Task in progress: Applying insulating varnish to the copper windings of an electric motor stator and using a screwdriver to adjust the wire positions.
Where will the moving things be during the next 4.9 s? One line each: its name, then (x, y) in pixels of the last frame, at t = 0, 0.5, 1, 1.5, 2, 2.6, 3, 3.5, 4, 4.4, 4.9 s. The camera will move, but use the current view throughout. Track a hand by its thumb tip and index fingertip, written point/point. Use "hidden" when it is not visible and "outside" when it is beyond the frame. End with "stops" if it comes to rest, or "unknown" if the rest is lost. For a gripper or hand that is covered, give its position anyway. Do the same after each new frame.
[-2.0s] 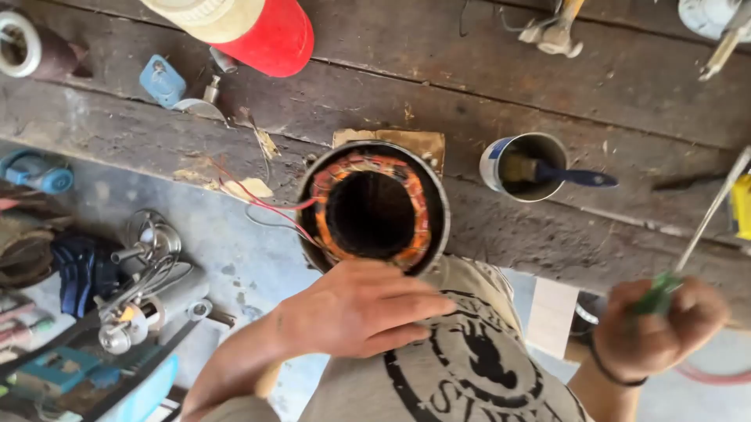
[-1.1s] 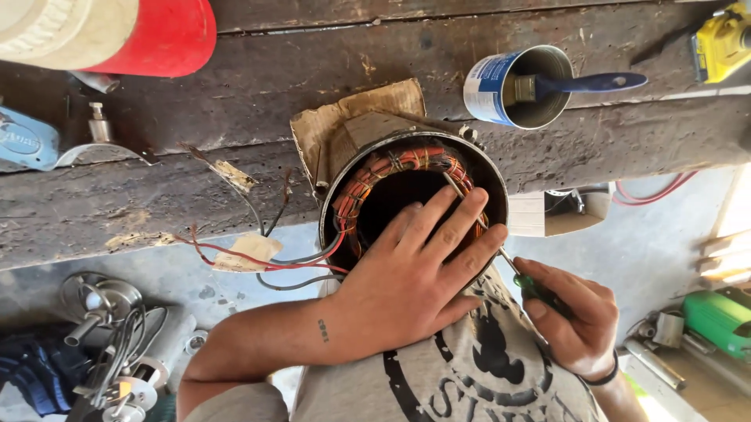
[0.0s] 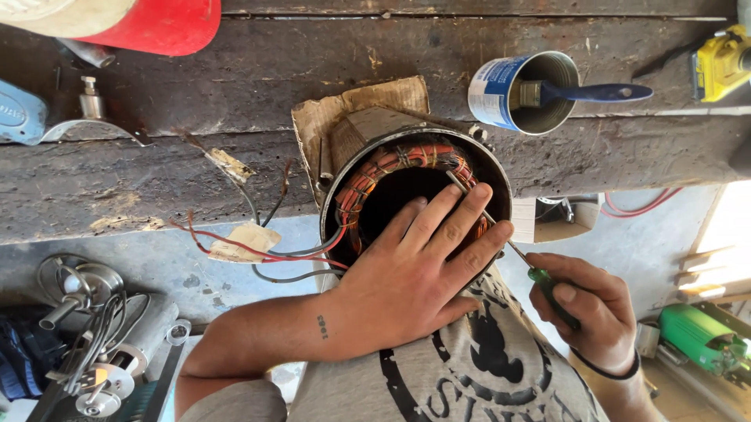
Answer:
right hand: (559, 289)/(530, 255) (568, 282)/(540, 250) (568, 280)/(541, 251) (567, 275)/(537, 245) (564, 276)/(533, 245) (572, 280)/(540, 251) (572, 278)/(541, 251) (574, 281)/(544, 255) (577, 281)/(545, 256) (570, 279)/(541, 253) (571, 278)/(540, 254)

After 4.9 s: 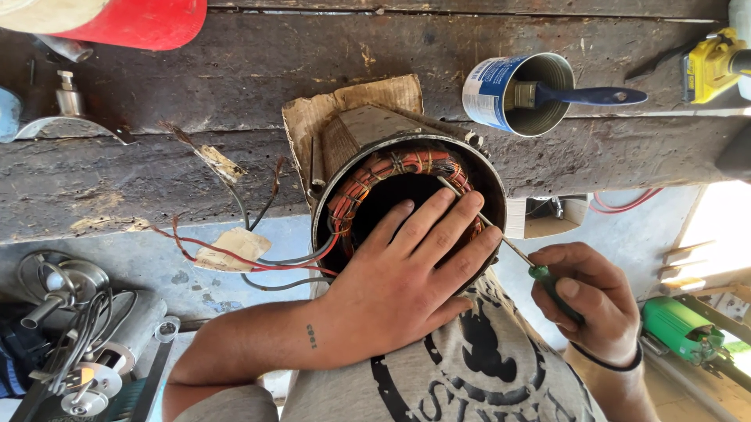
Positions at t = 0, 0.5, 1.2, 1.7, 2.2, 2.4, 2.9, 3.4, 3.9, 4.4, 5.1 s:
green-handled screwdriver: (513, 247) (513, 247) (511, 257) (509, 258) (506, 259) (501, 255) (503, 257) (503, 257) (500, 254) (505, 258) (495, 254)
right hand: (565, 285)/(534, 260) (567, 283)/(538, 260) (548, 297)/(536, 269) (533, 301)/(530, 279) (530, 297)/(525, 279) (524, 294)/(520, 275) (527, 296)/(524, 277) (527, 296)/(524, 275) (525, 291)/(521, 273) (529, 297)/(528, 278) (521, 293)/(518, 273)

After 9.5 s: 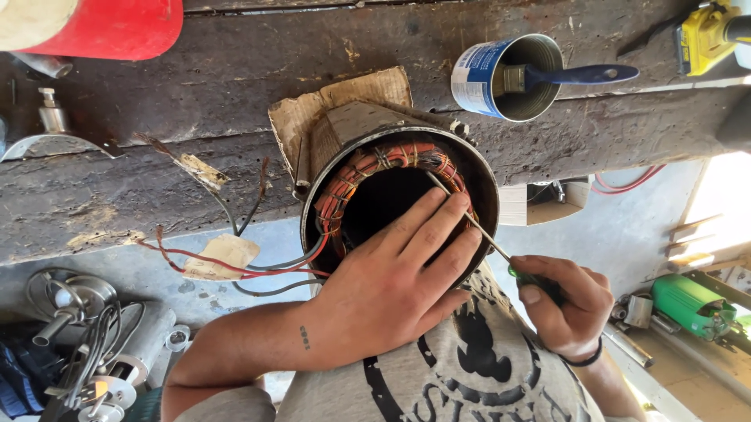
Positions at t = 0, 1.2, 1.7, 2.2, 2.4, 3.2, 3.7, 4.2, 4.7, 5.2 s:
right hand: (523, 286)/(519, 263) (534, 284)/(520, 263) (537, 285)/(521, 264) (540, 284)/(522, 262) (538, 281)/(520, 257) (529, 278)/(517, 259) (529, 281)/(515, 261) (536, 276)/(518, 254) (539, 279)/(521, 258) (540, 283)/(522, 262)

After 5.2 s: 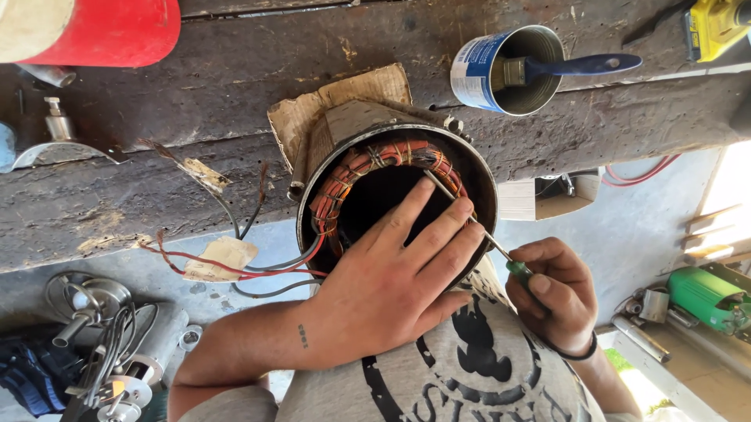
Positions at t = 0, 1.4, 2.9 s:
right hand: (536, 281)/(518, 259) (546, 277)/(524, 254) (534, 279)/(501, 249)

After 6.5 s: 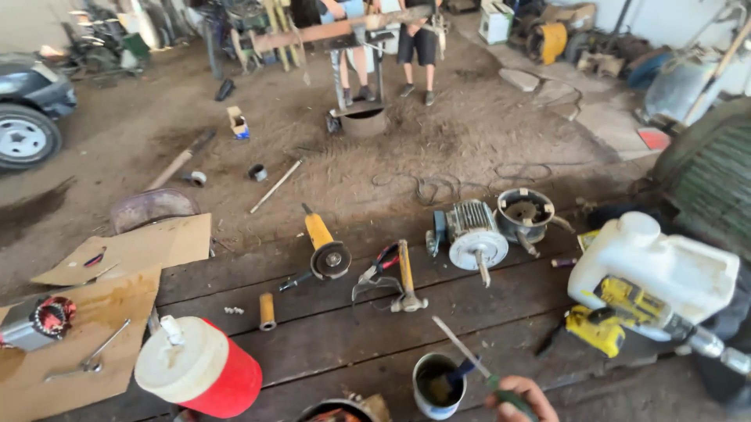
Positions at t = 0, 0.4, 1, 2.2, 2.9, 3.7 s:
green-handled screwdriver: (483, 372) outside outside outside outside outside
right hand: (505, 406)/(502, 391) outside outside outside outside outside

